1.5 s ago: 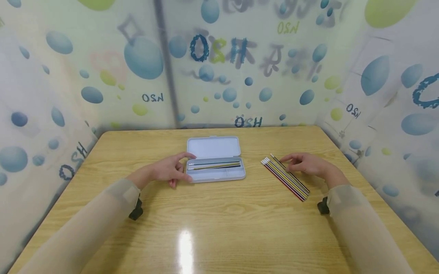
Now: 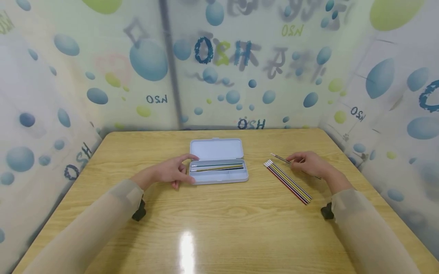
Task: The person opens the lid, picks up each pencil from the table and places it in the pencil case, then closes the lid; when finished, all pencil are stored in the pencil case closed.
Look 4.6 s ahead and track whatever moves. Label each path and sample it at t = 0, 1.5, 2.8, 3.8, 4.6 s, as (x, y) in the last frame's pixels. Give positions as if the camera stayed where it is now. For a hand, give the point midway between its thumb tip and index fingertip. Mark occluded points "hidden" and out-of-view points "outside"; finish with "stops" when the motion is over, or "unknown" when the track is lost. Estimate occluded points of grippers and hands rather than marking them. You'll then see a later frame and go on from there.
black and yellow striped pencil: (296, 167) (224, 160) (217, 166) stops
right hand: (285, 163) (223, 161) (221, 163) (279, 167) (282, 171)

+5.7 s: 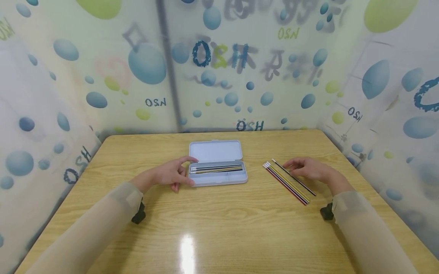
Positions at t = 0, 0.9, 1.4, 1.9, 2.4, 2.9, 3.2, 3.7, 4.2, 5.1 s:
black striped pencil: (294, 177) (295, 173) (290, 161) (270, 158) (249, 159) (226, 162) (217, 165) (216, 167) stops
right hand: (283, 171) (284, 169) (280, 160) (261, 159) (243, 160) (227, 162) (220, 164) (214, 169) (220, 166) (272, 167)

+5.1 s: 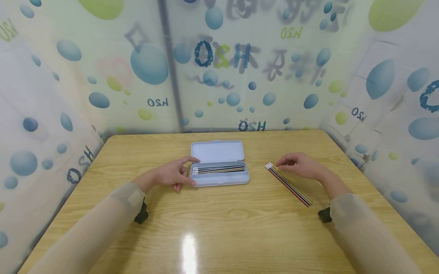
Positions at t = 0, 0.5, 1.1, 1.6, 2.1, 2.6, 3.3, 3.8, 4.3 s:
yellow pencil: (291, 183) (291, 183) (292, 182) (293, 177) (294, 175) (291, 164) (261, 159) (243, 158) (224, 162)
right hand: (274, 168) (284, 177) (285, 176) (285, 175) (287, 173) (284, 164) (253, 159) (237, 159) (224, 163)

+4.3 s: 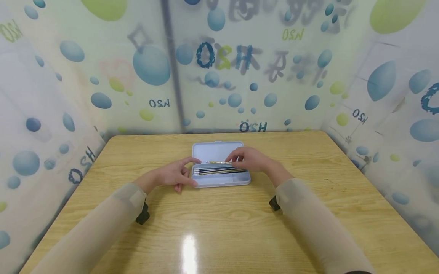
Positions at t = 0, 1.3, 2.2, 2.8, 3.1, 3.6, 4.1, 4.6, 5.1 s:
yellow pencil: (291, 186) (291, 186) (291, 186) (291, 186) (291, 185) (296, 178) (299, 178) (305, 175) (296, 167)
right hand: (226, 164) (221, 164) (277, 173) (283, 180) (283, 179) (289, 175) (296, 179) (302, 176) (292, 168)

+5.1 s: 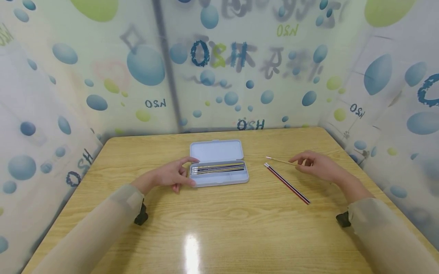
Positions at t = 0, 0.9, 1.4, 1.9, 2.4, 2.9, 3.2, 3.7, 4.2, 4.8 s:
yellow pencil: (294, 164) (248, 162) (220, 167) (217, 169) stops
right hand: (289, 165) (242, 162) (220, 168) (215, 169) (227, 167) (255, 168) (269, 172) (280, 177) stops

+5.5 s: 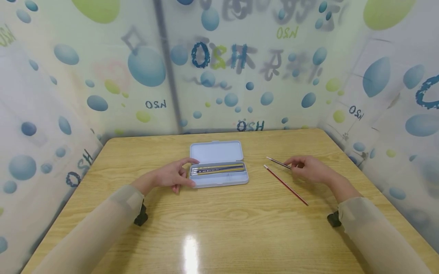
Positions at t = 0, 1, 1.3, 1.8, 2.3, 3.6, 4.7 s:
dark blue striped pencil: (292, 169) (257, 161) (244, 160) (223, 164) (217, 168) stops
right hand: (285, 168) (251, 161) (239, 160) (226, 165) (218, 167) (223, 165) (279, 181)

